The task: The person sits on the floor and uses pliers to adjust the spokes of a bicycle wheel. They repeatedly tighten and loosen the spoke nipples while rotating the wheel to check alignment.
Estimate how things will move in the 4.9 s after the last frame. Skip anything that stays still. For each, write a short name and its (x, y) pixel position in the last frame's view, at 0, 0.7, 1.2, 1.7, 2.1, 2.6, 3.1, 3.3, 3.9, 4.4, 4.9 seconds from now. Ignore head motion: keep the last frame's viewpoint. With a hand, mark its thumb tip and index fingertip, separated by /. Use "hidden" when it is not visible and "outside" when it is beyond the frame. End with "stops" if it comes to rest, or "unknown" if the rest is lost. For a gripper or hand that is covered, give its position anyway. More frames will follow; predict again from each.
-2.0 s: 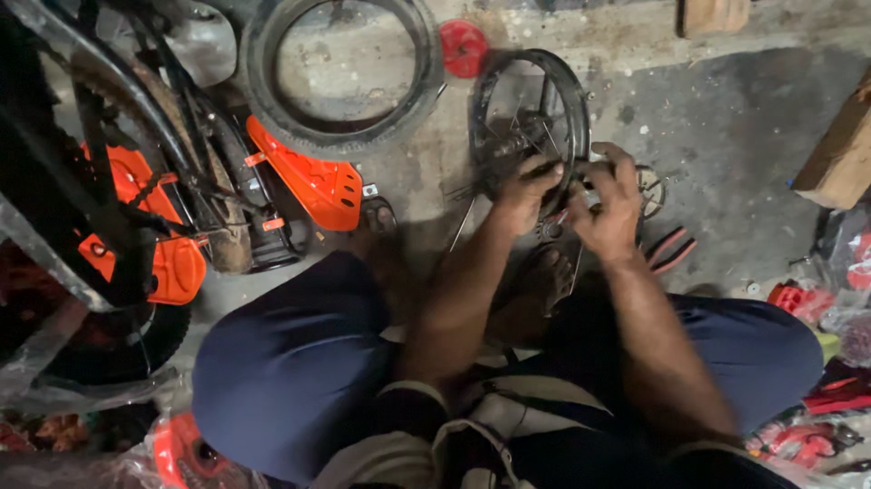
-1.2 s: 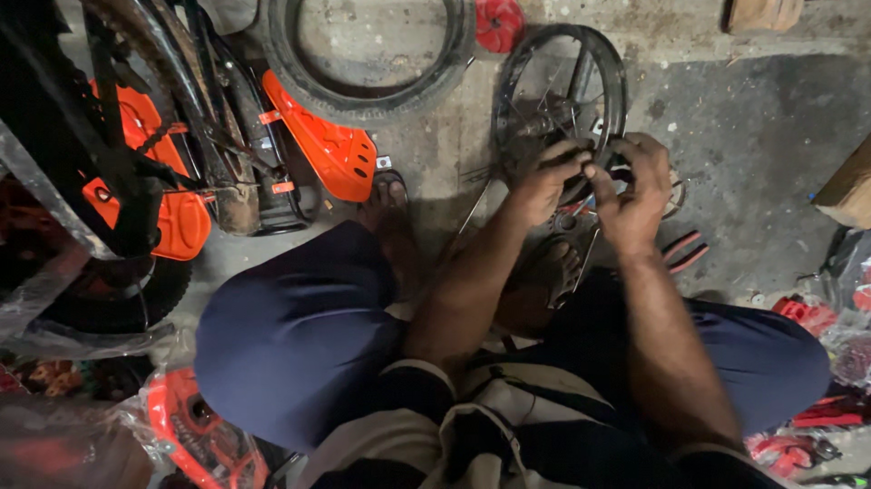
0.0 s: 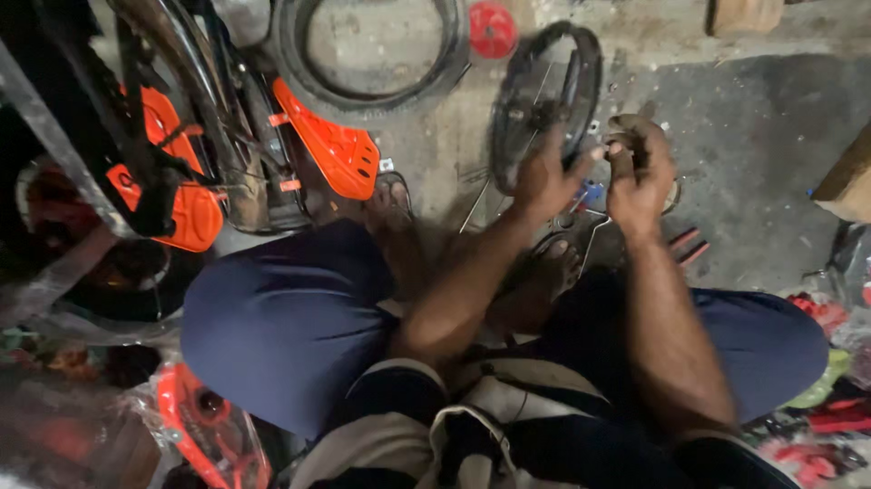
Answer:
small black spoked bicycle wheel: (547, 111) (615, 179) (580, 171) (546, 208) (553, 197) (517, 167) (508, 155) (534, 146) (538, 126) (519, 149) (483, 162)
left hand: (601, 151)/(571, 119) (643, 182)/(629, 128) (609, 205)/(583, 149) (587, 215)/(567, 169) (596, 221)/(566, 170) (578, 190)/(559, 150) (551, 158)/(551, 109) (535, 214)/(518, 145) (534, 190)/(515, 153) (509, 182)/(505, 139) (508, 205)/(502, 136)
right hand: (618, 146)/(624, 119) (605, 189)/(610, 178) (608, 204)/(608, 183) (556, 184)/(562, 172) (555, 201)/(561, 174) (510, 222)/(503, 191) (522, 190)/(516, 177) (528, 184)/(523, 172) (529, 177)/(529, 164) (528, 190)/(526, 179) (501, 193)/(496, 177)

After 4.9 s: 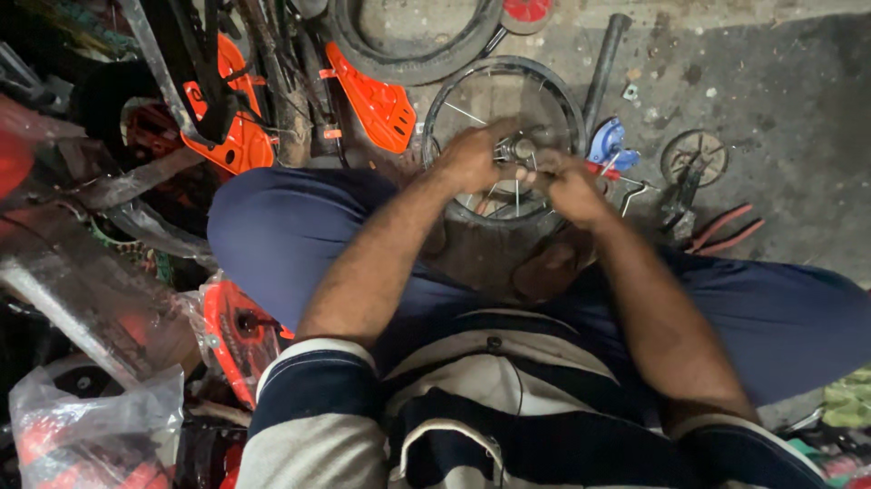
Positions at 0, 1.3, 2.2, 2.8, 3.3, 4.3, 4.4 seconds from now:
small black spoked bicycle wheel: (506, 143) (513, 145) (541, 141) (543, 143) (538, 136) (537, 144) (534, 142)
left hand: (526, 176)/(522, 117) (499, 165)/(524, 135) (532, 123)/(536, 103) (533, 169)/(531, 163) (546, 169)/(539, 169) stops
right hand: (524, 174)/(522, 162) (546, 182)/(547, 186) (523, 197)/(521, 190) (541, 191)/(533, 185) (543, 201)/(537, 194) (573, 189)/(578, 187) (578, 191)/(583, 190)

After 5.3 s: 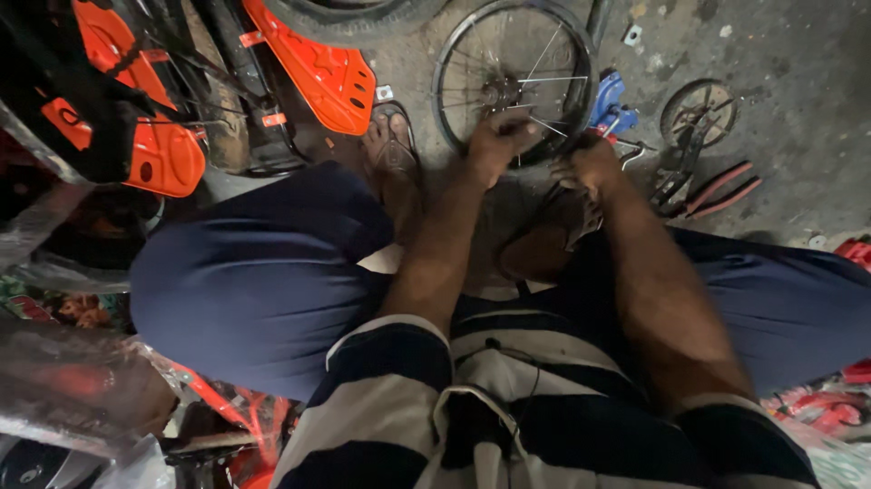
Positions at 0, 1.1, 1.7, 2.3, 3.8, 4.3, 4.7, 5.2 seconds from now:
left hand: (531, 129)/(529, 117) (544, 128)/(541, 131) (551, 130)/(539, 133) (561, 126)/(552, 129) (577, 124)/(563, 130) stops
right hand: (569, 156)/(557, 152) (579, 149)/(564, 147) (626, 118)/(634, 115) (636, 123)/(655, 121) (597, 153)/(611, 142) (601, 150)/(608, 141) (604, 152)/(609, 141) (589, 142)/(593, 131)

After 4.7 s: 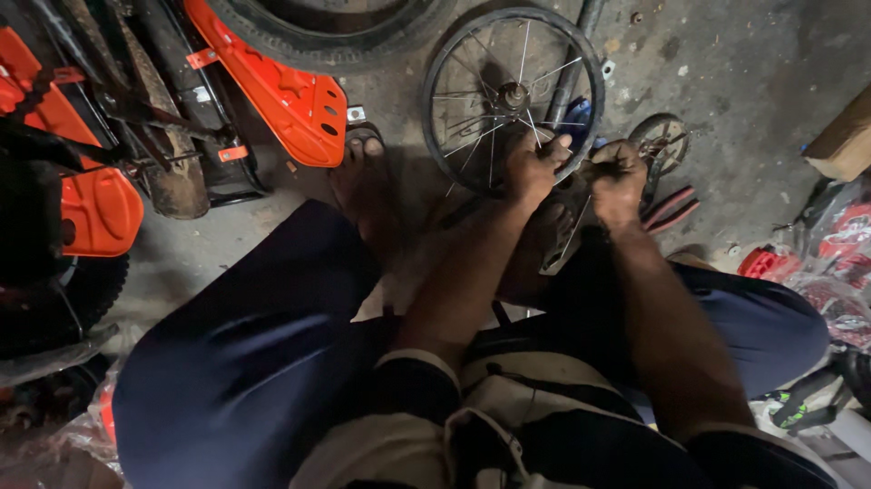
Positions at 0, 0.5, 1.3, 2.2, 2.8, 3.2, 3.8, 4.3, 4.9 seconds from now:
small black spoked bicycle wheel: (513, 96) (514, 97) (515, 98) (516, 94) (528, 80) (530, 71) (518, 73) (521, 81) (518, 81)
left hand: (569, 141)/(559, 143) (569, 139)/(560, 141) (567, 141)/(557, 144) (566, 137)/(555, 143) (545, 122)/(536, 125) (549, 124)/(542, 128) (552, 122)/(552, 131) (563, 126)/(560, 134) (567, 126)/(562, 132)
right hand: (591, 170)/(600, 161) (584, 162)/(589, 151) (585, 166)/(589, 153) (586, 164)/(590, 149) (599, 120)/(622, 104) (605, 98)/(623, 84) (599, 126)/(616, 118) (627, 125)/(632, 116) (572, 157)/(597, 159)

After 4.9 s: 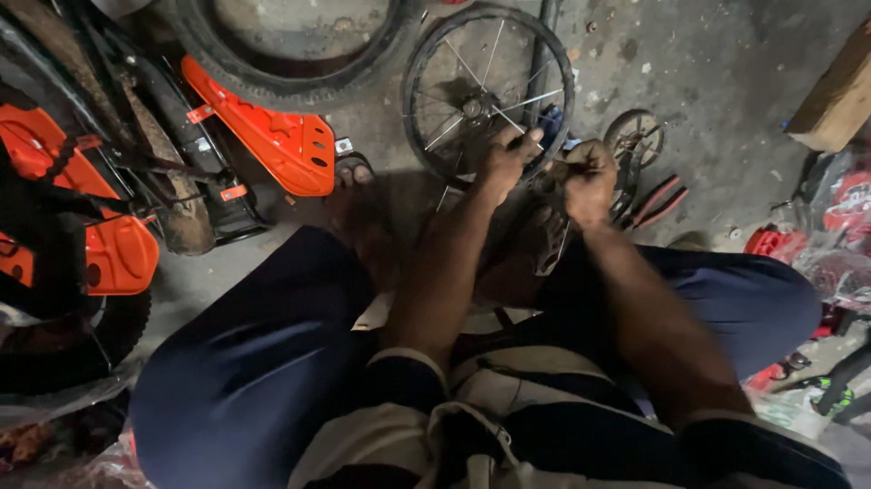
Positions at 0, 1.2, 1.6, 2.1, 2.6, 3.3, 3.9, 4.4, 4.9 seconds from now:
left hand: (541, 134)/(538, 140) (542, 139)/(536, 144) (541, 137)/(536, 140) (543, 135)/(533, 137) (541, 133)/(537, 138) (541, 133)/(537, 137) (512, 127)/(498, 122) (478, 132)/(462, 115) (470, 127)/(459, 122)
right hand: (550, 162)/(574, 162) (557, 166)/(568, 161) (553, 165)/(558, 155) (554, 163)/(560, 154) (552, 163)/(560, 150) (554, 162)/(560, 151) (552, 148)/(574, 128) (555, 146)/(576, 128) (545, 144)/(556, 136)

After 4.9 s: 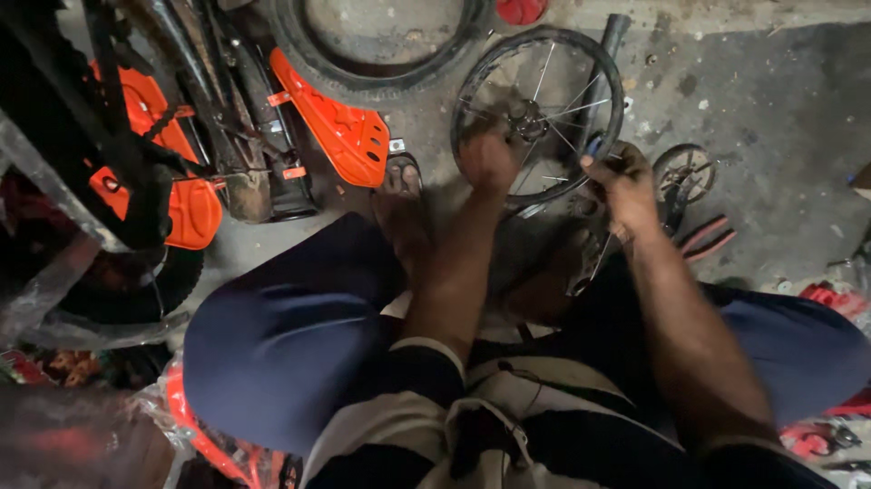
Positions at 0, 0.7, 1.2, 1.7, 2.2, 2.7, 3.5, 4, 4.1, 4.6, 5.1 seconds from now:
small black spoked bicycle wheel: (538, 117) (545, 119) (546, 120) (545, 116) (545, 117) (549, 115) (547, 119) (550, 119) (549, 119) (543, 117) (542, 100)
left hand: (515, 138)/(504, 132) (518, 138)/(508, 129) (528, 139)/(514, 132) (521, 135)/(506, 136) (525, 137)/(508, 132) (515, 141)/(514, 130) (532, 166)/(534, 161) (559, 173)/(554, 170) (560, 176)/(555, 167) (557, 172)/(550, 157) (559, 156)/(550, 147)
right hand: (585, 158)/(597, 152) (595, 150)/(605, 142) (596, 148)/(608, 134) (598, 146)/(608, 134) (595, 145)/(607, 131) (600, 142)/(611, 127) (592, 170)/(627, 136) (592, 165)/(621, 133) (591, 163)/(619, 132) (610, 134)/(620, 128) (590, 174)/(594, 172)

